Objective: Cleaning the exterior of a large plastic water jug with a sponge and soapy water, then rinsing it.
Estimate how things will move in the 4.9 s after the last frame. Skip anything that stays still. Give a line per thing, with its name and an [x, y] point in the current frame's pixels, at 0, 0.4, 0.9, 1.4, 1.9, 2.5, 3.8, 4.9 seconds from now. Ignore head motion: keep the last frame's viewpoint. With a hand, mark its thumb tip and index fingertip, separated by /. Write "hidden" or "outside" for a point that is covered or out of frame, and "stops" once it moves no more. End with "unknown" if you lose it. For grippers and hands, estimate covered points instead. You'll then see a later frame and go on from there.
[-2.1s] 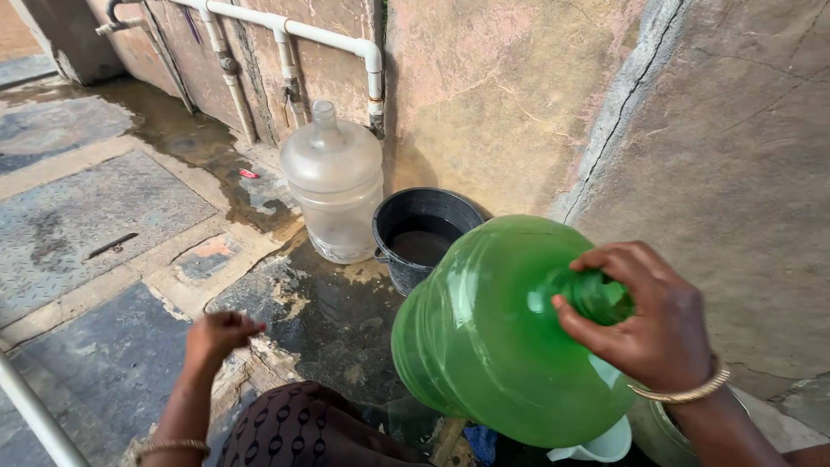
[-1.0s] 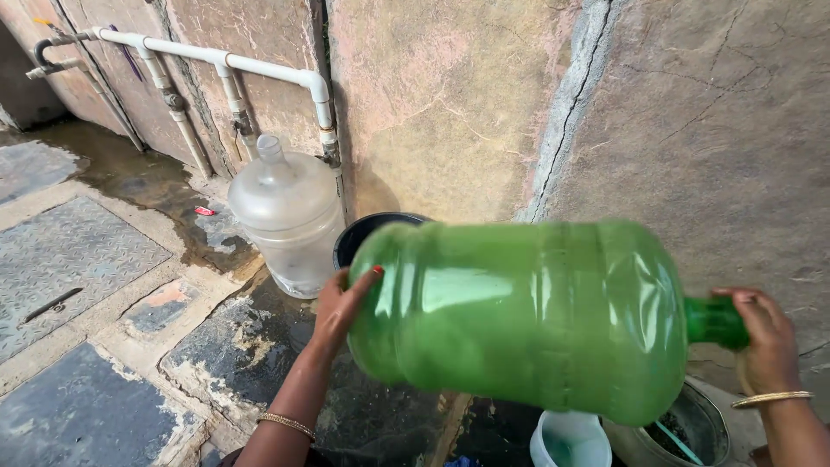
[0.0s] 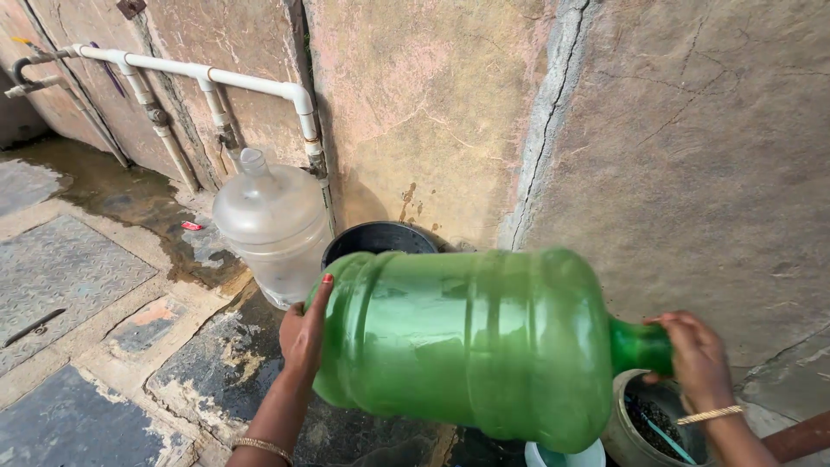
large green plastic water jug: [467, 344] [462, 331] [473, 307] [470, 278] [478, 222] [418, 317] [482, 314] [498, 331]
left hand: [326, 283]/[308, 304] [296, 270]/[326, 277] [298, 265]/[325, 265] [325, 265]/[312, 249] [346, 203]/[310, 174] [298, 245]/[266, 246] [422, 274]/[355, 181] [232, 252]/[238, 244]
right hand: [670, 317]/[654, 322] [652, 316]/[631, 328] [682, 302]/[660, 310] [667, 311]/[650, 313] [685, 263]/[662, 273] [614, 300]/[595, 320] [470, 175]/[507, 194] [710, 304]/[692, 299]

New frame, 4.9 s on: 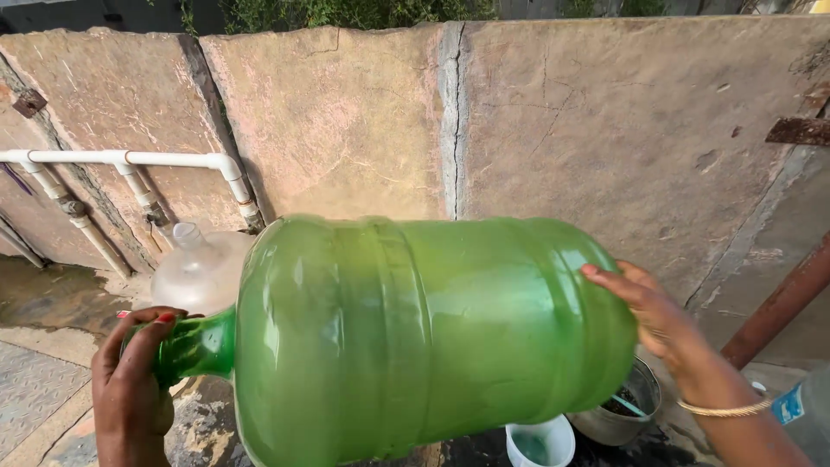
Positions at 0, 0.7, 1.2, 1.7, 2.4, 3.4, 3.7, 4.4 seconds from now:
large green plastic water jug: [428, 335] [445, 281] [448, 310] [473, 322] [457, 303] [457, 352] [464, 350] [474, 321]
left hand: [159, 321]/[164, 312] [258, 306]/[270, 304] [270, 313]/[285, 313] [287, 331]/[302, 330] [288, 346]/[305, 347] [281, 334]/[297, 349] [276, 339]/[298, 355] [319, 376]/[330, 366]
right hand: [590, 270]/[583, 269] [568, 269]/[561, 279] [569, 269]/[570, 270] [582, 291]/[588, 288] [559, 265]/[574, 255] [571, 287]/[577, 295] [590, 275]/[570, 298] [529, 283]/[554, 224]

